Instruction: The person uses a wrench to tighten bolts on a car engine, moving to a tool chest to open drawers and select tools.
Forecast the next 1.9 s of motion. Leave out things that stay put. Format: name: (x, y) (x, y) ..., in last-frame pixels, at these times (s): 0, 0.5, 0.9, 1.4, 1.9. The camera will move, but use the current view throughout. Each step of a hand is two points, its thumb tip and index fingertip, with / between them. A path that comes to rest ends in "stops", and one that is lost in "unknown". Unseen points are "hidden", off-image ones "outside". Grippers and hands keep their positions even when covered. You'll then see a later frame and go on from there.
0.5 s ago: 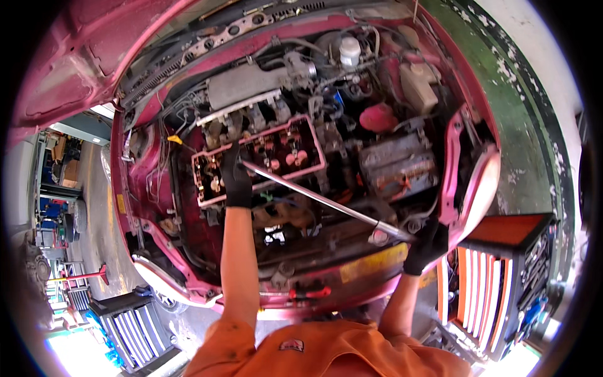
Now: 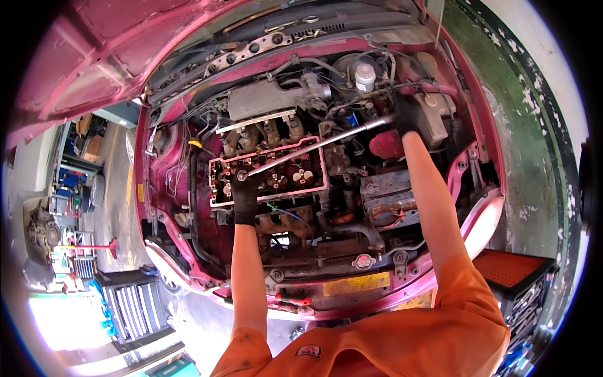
long silver torque wrench: (323, 143) (304, 138) (290, 131) (333, 258) (376, 316)
left hand: (252, 174)/(250, 172) (259, 179)/(255, 178) (255, 171)/(249, 165) (250, 160)/(262, 161) (368, 233)/(362, 259)
right hand: (396, 101)/(396, 99) (353, 87)/(354, 83) (334, 59)/(332, 61) (475, 270)/(458, 267) outside/(402, 375)

